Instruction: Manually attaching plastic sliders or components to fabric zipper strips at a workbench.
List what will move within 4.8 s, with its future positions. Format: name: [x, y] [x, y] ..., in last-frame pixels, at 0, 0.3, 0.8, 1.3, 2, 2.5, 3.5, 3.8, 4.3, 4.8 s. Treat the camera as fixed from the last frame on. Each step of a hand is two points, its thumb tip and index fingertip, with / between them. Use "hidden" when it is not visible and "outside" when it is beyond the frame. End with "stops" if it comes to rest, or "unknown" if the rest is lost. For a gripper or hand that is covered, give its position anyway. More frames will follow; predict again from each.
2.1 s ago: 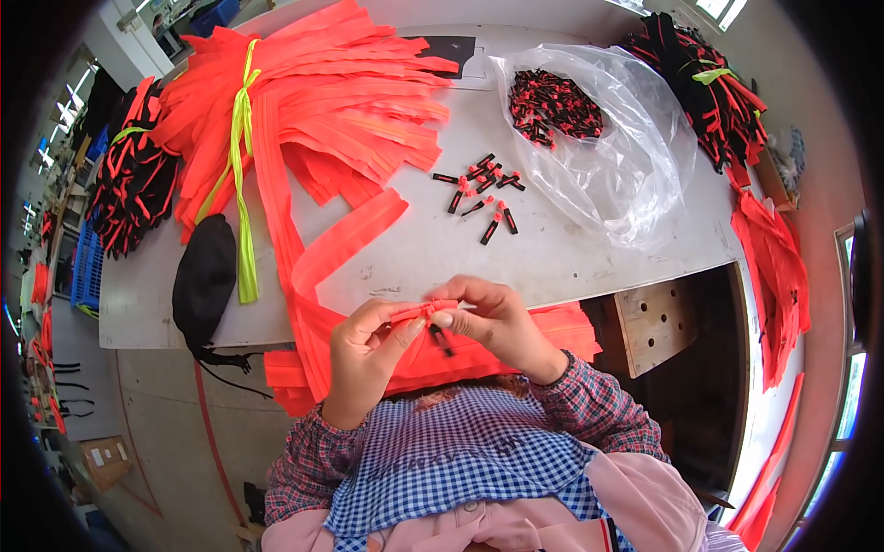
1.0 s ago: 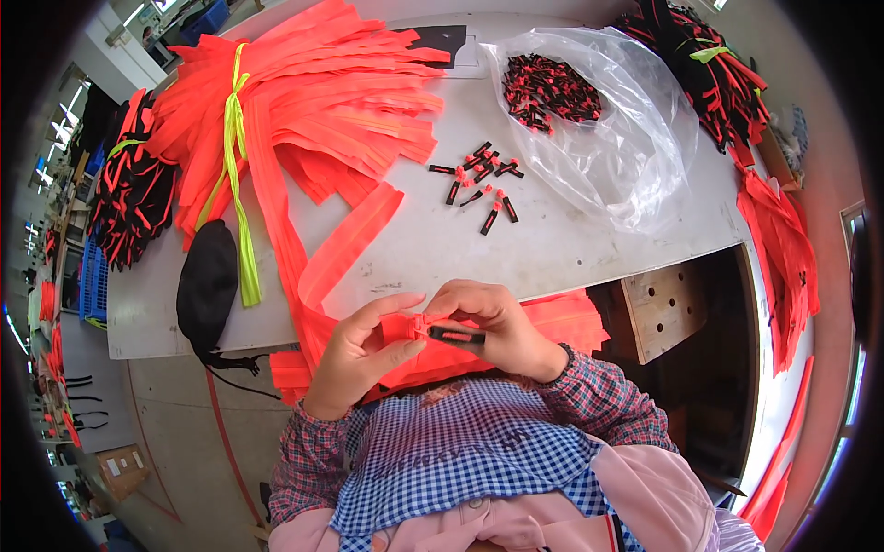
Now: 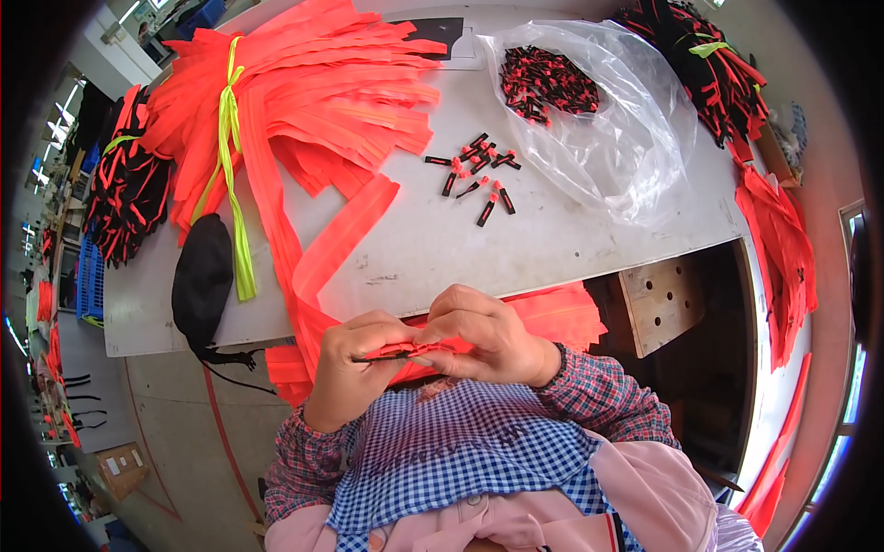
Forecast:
orange zipper strip: [305, 301] [305, 301] [299, 299] [327, 326] [358, 280] [363, 280] [427, 241] [470, 269] [431, 340] [427, 343]
red slider with black pull: [387, 356] [386, 346] [372, 337] [418, 287] [450, 284] [436, 297] [709, 224] [654, 277] [510, 364] [510, 364]
left hand: [407, 354]/[419, 334] [420, 349]/[419, 330] [416, 330]/[408, 317] [405, 312]/[382, 299] [412, 275]/[411, 249] [413, 278]/[400, 277] [346, 281]/[341, 266] [272, 284]/[272, 280] [392, 298]/[391, 268] [400, 304]/[396, 284]
right hand: [425, 361]/[421, 338] [423, 356]/[429, 338] [416, 315]/[417, 311] [455, 189]/[452, 196] [422, 242]/[413, 213] [415, 276]/[413, 252] [743, 195]/[729, 185] [668, 259]/[660, 258] [446, 299]/[440, 261] [415, 305]/[411, 290]

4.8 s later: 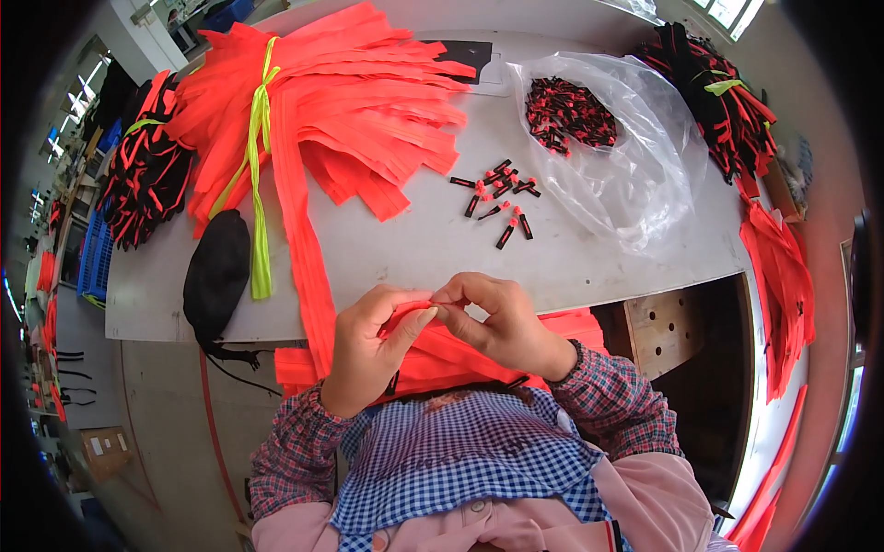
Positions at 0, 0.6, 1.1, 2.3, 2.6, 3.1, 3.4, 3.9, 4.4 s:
orange zipper strip: [449, 353] [465, 338] [471, 336] [467, 347] [457, 350] [461, 351] [462, 352] [465, 357] [461, 362]
red slider with black pull: [506, 235] [506, 235] [515, 242] [449, 336] [414, 322] [416, 323] [414, 324] [431, 347] [424, 359]
left hand: [426, 314]/[425, 295] [413, 318]/[417, 303] [401, 308]/[402, 292] [435, 321]/[443, 294] [423, 315]/[428, 282] [427, 317]/[436, 290] [431, 325]/[440, 299] [439, 334]/[443, 302] [423, 339]/[435, 323]
right hand: [441, 316]/[437, 302] [466, 259]/[469, 263] [511, 227]/[516, 224] [460, 315]/[452, 291] [454, 317]/[440, 310] [447, 312]/[450, 319] [449, 312]/[448, 318] [447, 334]/[436, 314] [440, 352]/[440, 326]

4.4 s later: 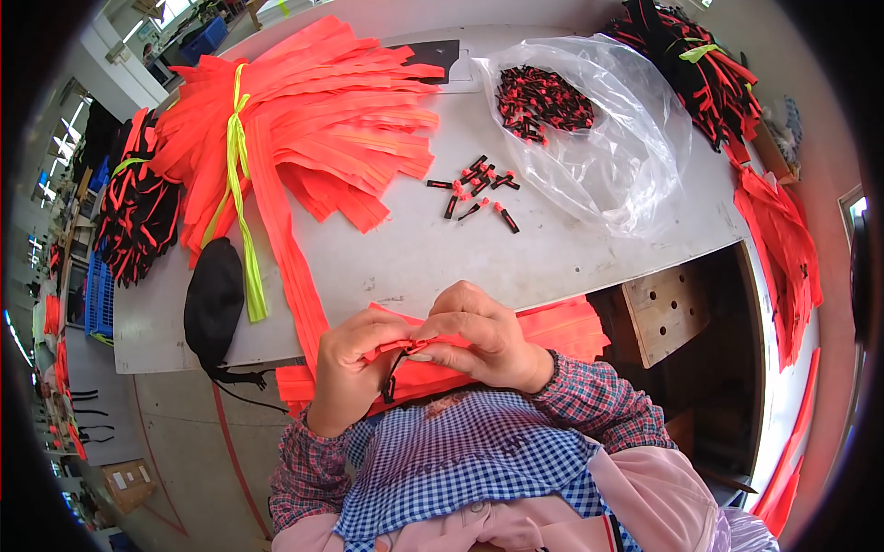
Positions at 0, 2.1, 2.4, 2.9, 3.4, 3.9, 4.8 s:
orange zipper strip: [442, 367] [424, 363] [436, 345] [511, 284] [479, 368] [447, 398] [387, 417]
red slider with black pull: [394, 370] [368, 326] [411, 357] [367, 328] [394, 373] [409, 389] hidden
left hand: [405, 347]/[413, 331] [417, 319]/[408, 309] [447, 352]/[447, 335] [407, 355]/[402, 340] [415, 401]/[384, 401] [418, 419]/[399, 412] [367, 429]/[349, 420]
right hand: [420, 359]/[415, 334] [416, 311]/[415, 310] [611, 100]/[589, 98] [757, 140]/[760, 129] [672, 280]/[662, 279] [515, 365]/[512, 327] [404, 427]/[422, 405]

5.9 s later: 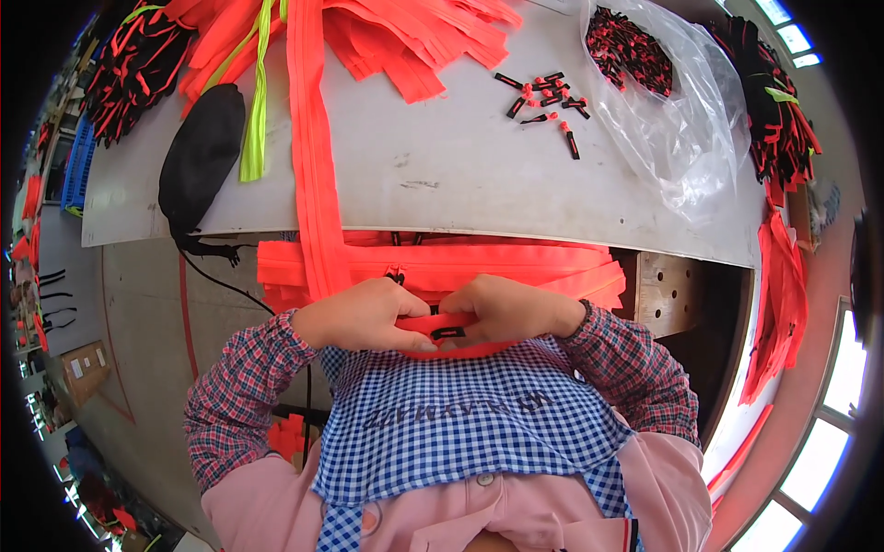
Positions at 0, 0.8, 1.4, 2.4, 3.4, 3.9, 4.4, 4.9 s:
orange zipper strip: [435, 328] [423, 314] [409, 314] [429, 277] [465, 282] stops
orange zipper strip: [309, 131] [309, 131] [309, 131] [309, 137] [379, 85] [368, 94] [369, 130] [403, 147]
red slider with black pull: [447, 333] [444, 335] [440, 336] hidden [454, 307] stops
red slider with black pull: hidden [385, 327] [391, 341] [421, 307] stops
left hand: [434, 351]/[411, 337] [363, 350]/[351, 334] [381, 320]/[379, 312] [313, 244]/[295, 252] [430, 229]/[420, 217] [449, 219]/[447, 191] [452, 236]/[461, 219] [449, 234]/[452, 216]
right hand: [451, 348]/[461, 329] [491, 329]/[501, 311] [407, 344]/[402, 307] [426, 290]/[422, 252] [467, 194]/[459, 171] [458, 223]/[448, 216] [478, 188]/[468, 195] [526, 106]/[528, 102]

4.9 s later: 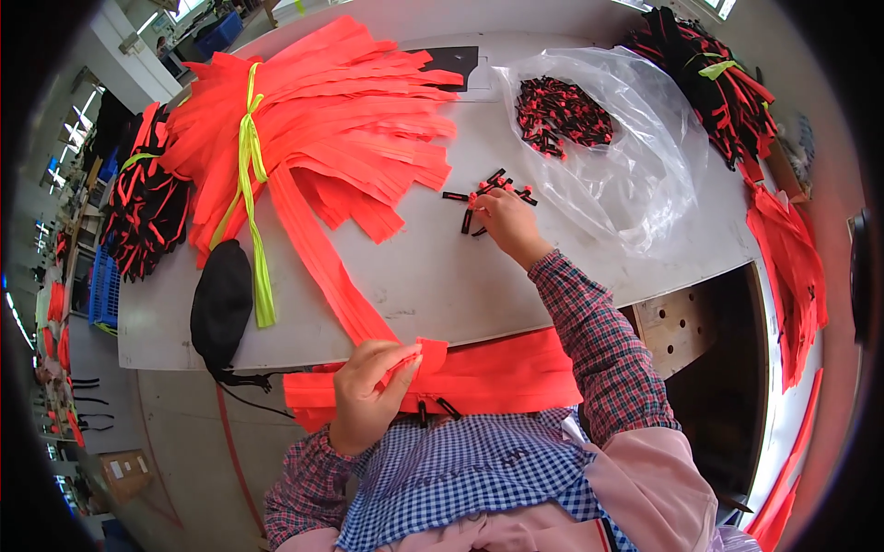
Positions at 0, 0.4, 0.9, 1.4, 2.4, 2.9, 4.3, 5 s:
orange zipper strip: [354, 315] [353, 319] [364, 344] [364, 340] [381, 342] [375, 339] [373, 356] [355, 353]
red slider with black pull: [485, 201] [464, 310] [439, 370] [419, 366] [421, 388] [427, 378] [421, 389] [432, 385]
left hand: [414, 361]/[412, 348] [406, 344]/[403, 329] [416, 360]/[416, 343] [410, 358]/[408, 330] [414, 369]/[424, 341] [416, 371]/[416, 340] [425, 386]/[423, 370] [429, 383]/[424, 369]
right hand: [479, 213]/[480, 208] [478, 278]/[476, 272] [438, 362]/[427, 340] [430, 358]/[421, 344] [431, 367]/[440, 371] [425, 365]/[419, 360] [427, 396]/[426, 379] [433, 376]/[436, 370]

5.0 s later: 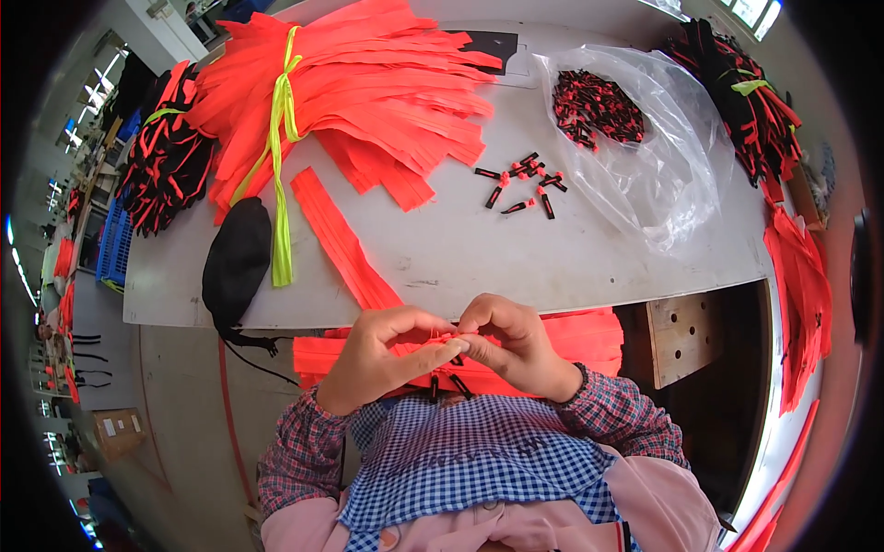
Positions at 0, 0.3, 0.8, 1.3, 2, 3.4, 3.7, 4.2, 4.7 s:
orange zipper strip: [387, 306] [386, 305] [527, 269] [464, 329] [446, 346] [434, 348] [436, 348] [442, 348] [443, 348]
red slider with black pull: [454, 353] [451, 365] [507, 297] [492, 354] [453, 359] stops
red slider with black pull: [515, 207] [515, 207] [515, 207] [515, 207] [515, 207] [519, 201] [519, 201] [527, 233] [524, 229]
left hand: [455, 348]/[450, 334] [451, 352]/[448, 335] [352, 320]/[347, 300] [332, 276]/[324, 256] [415, 304]/[421, 289] [380, 285]/[379, 271] [389, 291]/[388, 275] [398, 294]/[397, 278] [407, 294]/[406, 277]
right hand: [459, 342]/[462, 337] [507, 280]/[497, 288] [757, 237]/[745, 233] [572, 312]/[574, 291] [430, 306]/[437, 301] [533, 202]/[543, 206] [532, 195]/[542, 196] [528, 215]/[536, 211] [523, 223]/[528, 221]

